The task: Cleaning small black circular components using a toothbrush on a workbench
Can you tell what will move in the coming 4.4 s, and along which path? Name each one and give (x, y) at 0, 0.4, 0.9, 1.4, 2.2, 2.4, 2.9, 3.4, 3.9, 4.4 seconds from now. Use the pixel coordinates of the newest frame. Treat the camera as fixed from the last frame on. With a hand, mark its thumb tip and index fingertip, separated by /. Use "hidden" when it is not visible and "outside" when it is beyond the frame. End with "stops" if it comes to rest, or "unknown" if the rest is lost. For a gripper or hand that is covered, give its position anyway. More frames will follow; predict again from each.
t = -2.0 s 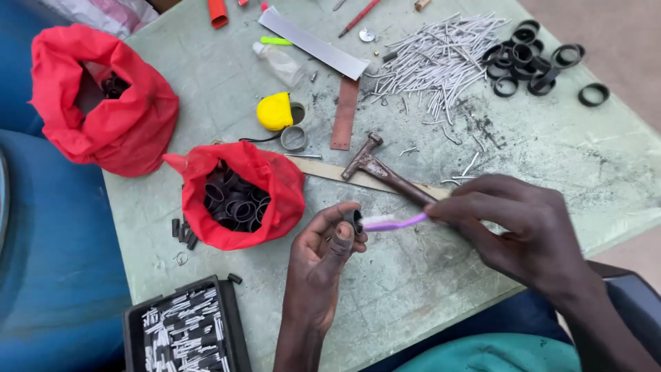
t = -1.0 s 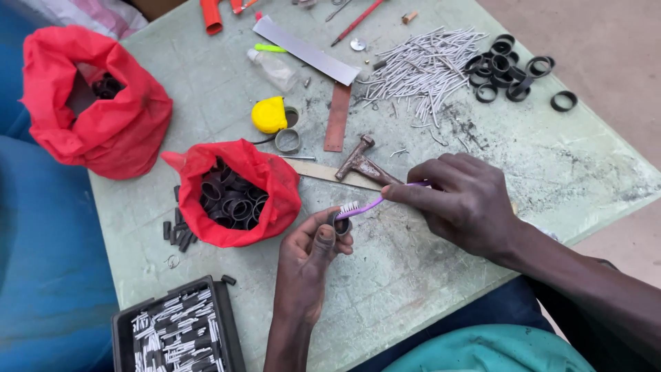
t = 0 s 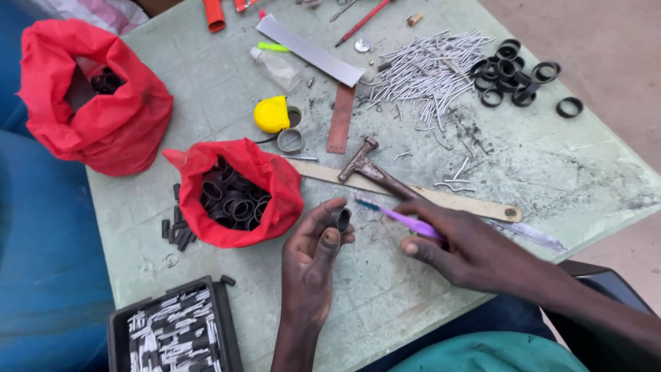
purple toothbrush: (401, 218) (380, 221) (388, 212) (393, 209) (384, 229) (408, 176) (396, 191) (393, 224) (407, 257) (381, 243)
black ring: (342, 219) (345, 224) (344, 224) (340, 224) (340, 228) (338, 228) (351, 229) (353, 228) (341, 223) (347, 228)
left hand: (335, 231)/(340, 200) (348, 237)/(345, 205) (341, 234)/(334, 203) (343, 230)/(332, 208) (332, 240)/(341, 216) (328, 239)/(337, 215) (341, 242)/(347, 215) (343, 235)/(348, 212) (340, 234)/(335, 208) (343, 242)/(345, 214)
right hand: (404, 246)/(389, 218) (399, 225)/(383, 214) (411, 220)/(392, 208) (417, 204)/(396, 207) (405, 233)/(391, 220) (432, 182)/(418, 174) (410, 203)/(409, 189) (415, 219)/(410, 212) (425, 252)/(443, 283) (405, 252)/(402, 245)

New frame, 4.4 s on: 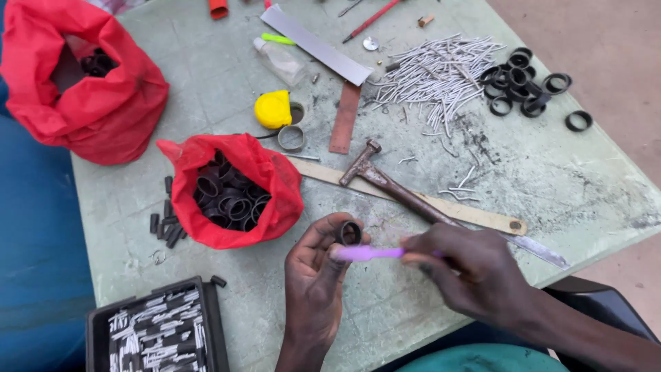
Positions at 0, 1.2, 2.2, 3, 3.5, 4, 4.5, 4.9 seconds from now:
purple toothbrush: (384, 252) (393, 211) (431, 186) (390, 250) (395, 242) (412, 226) (413, 214) (399, 223)
black ring: (349, 234) (342, 234) (337, 230) (343, 238) (344, 240) (345, 235) (356, 245) (354, 243)
left hand: (345, 250)/(346, 218) (336, 247)/(339, 219) (338, 238)/(333, 216) (337, 246)/(336, 235) (348, 256)/(334, 218) (350, 251)/(337, 223) (363, 261)/(350, 230) (363, 257)/(334, 208)
right hand: (409, 262)/(407, 255) (407, 223)/(413, 222) (451, 196)/(450, 220) (411, 258)/(409, 248) (413, 247)/(411, 228) (430, 250)/(429, 253) (431, 228)/(431, 224) (428, 236)/(420, 225)

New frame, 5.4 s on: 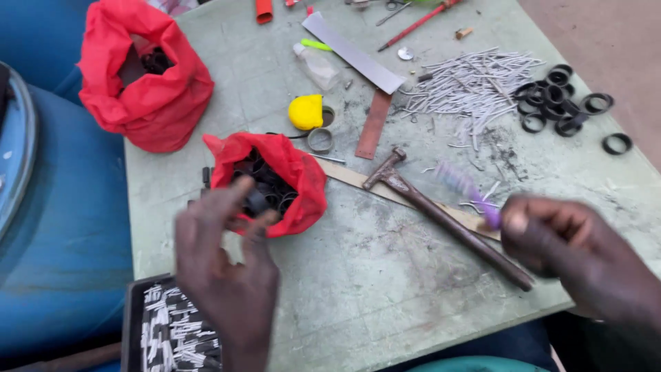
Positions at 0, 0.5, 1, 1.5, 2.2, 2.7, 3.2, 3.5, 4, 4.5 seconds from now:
purple toothbrush: (477, 198) (624, 123) (426, 221) (411, 248) (446, 208) (411, 233) (409, 254) (420, 240) (399, 247) (418, 235)
black ring: (617, 144) (630, 145) (409, 268) (372, 256) (359, 244) (371, 253) (368, 256) (356, 252) (345, 247) (346, 248)
left hand: (267, 202)/(244, 180) (428, 263)/(426, 239) (393, 275)/(404, 257) (372, 264)/(374, 238) (357, 254)/(357, 230) (367, 262)/(366, 231) (365, 260)/(378, 241) (357, 252)/(356, 248) (353, 263)/(339, 260) (356, 264)/(332, 268)
right hand: (508, 223)/(507, 250) (618, 155)/(625, 132) (424, 271)/(421, 272) (439, 238)/(420, 232) (469, 233)/(449, 256) (439, 248)/(424, 228) (433, 267)/(425, 271) (444, 263)/(430, 241) (424, 269)/(410, 245) (444, 256)/(430, 248)

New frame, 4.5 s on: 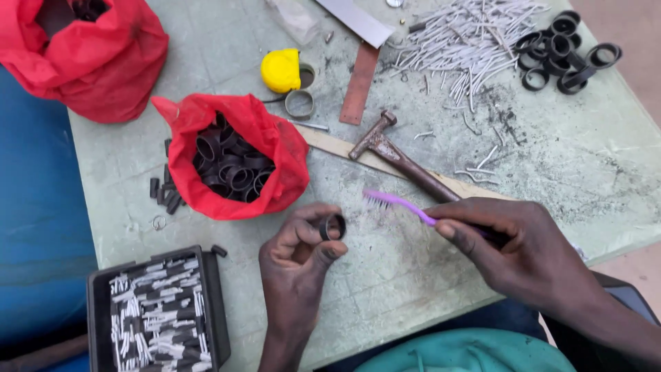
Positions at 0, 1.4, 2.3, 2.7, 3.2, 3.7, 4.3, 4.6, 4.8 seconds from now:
purple toothbrush: (411, 208) (404, 188) (399, 220) (429, 202) (379, 237) (396, 218) (393, 236) (485, 127) outside
black ring: (333, 227) (341, 239) (358, 235) (343, 225) (350, 233) (359, 236) (349, 230) (211, 172) hidden
black ring: (581, 75) (581, 75) (581, 75) (581, 75) (581, 75) (581, 75) (581, 75) (581, 75) (556, 100)
left hand: (344, 244)/(317, 250) (339, 259)/(337, 227) (348, 240)/(366, 213) (346, 241)/(335, 212) (344, 245)/(351, 218) (355, 240)/(361, 220) (357, 245)/(347, 215) (215, 191)/(201, 152) (263, 199)/(238, 168)
right hand: (441, 230)/(424, 222) (428, 206)/(419, 186) (444, 205)/(413, 197) (460, 232)/(428, 223) (414, 252)/(395, 230) (442, 202)/(412, 201) (420, 251)/(403, 228) (496, 152)/(498, 126) (617, 68)/(644, 53)

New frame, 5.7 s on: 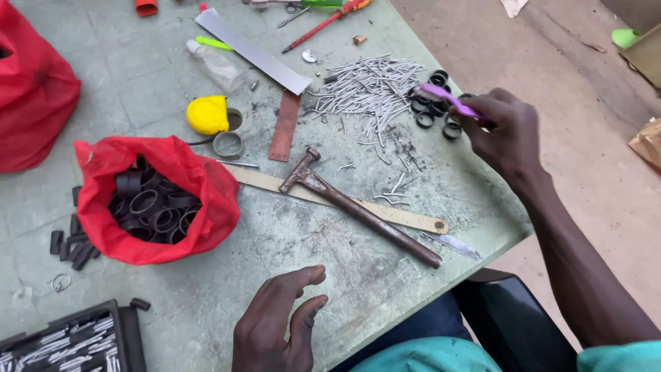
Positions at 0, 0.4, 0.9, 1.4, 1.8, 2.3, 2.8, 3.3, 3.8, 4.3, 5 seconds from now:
purple toothbrush: (454, 101) (336, 215) (312, 255) (358, 191) (324, 226) (311, 254) (320, 255) (328, 254) (317, 272) (317, 252) (317, 248)
black ring: (359, 229) (319, 278) (278, 274) (257, 263) (261, 267) (267, 271) (276, 269) (268, 263) (269, 267) (275, 268) (279, 271)
left hand: (317, 294)/(320, 272) (317, 292)/(305, 267) (277, 282)/(283, 251) (255, 276)/(256, 247) (257, 280)/(259, 251) (261, 284)/(254, 235) (267, 272)/(280, 252) (267, 273)/(255, 254) (270, 274)/(259, 260) (262, 277)/(276, 255) (266, 274)/(280, 258)
right hand: (454, 112)/(456, 101) (319, 271)/(320, 267) (336, 235)/(320, 240) (373, 212)/(357, 225) (345, 238)/(336, 220) (333, 269)/(322, 254) (345, 272)/(337, 283) (358, 270)/(342, 264) (349, 282)/(327, 273) (341, 243)/(327, 233) (343, 236)/(325, 230)

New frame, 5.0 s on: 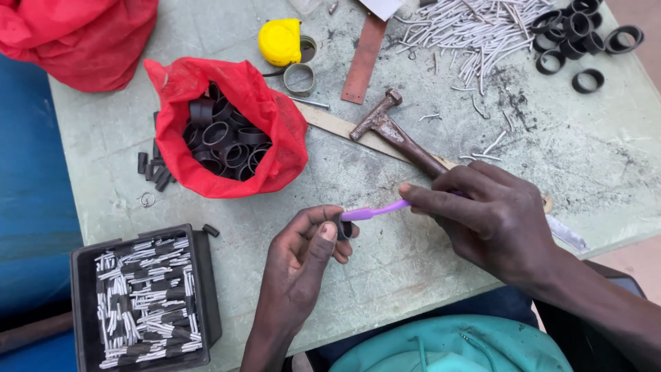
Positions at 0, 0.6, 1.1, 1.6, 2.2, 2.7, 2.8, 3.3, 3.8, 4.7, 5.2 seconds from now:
purple toothbrush: (388, 209) (378, 226) (410, 183) (421, 230) (416, 194) (388, 224) (386, 220) (388, 233) (384, 232) (380, 229) (424, 218)
black ring: (344, 226) (328, 211) (314, 222) (327, 223) (326, 219) (339, 233) (344, 234) (330, 232) (331, 235) (330, 231) (318, 223)
left hand: (331, 228)/(344, 212) (329, 233)/(322, 203) (317, 241)/(297, 217) (326, 240)/(317, 222) (332, 234)/(332, 203) (346, 246)/(340, 215) (350, 248)/(340, 218) (338, 248)/(318, 222) (320, 254)/(328, 217) (327, 248)/(322, 213) (311, 229)/(311, 223)
right hand: (421, 200)/(403, 191) (398, 239)/(385, 213) (434, 200)/(429, 178) (460, 243)/(434, 262) (446, 218)/(425, 208) (408, 236)/(394, 212) (415, 219)/(399, 201) (408, 247)/(401, 248) (406, 252)/(398, 246) (407, 242)/(395, 215) (461, 251)/(462, 272)

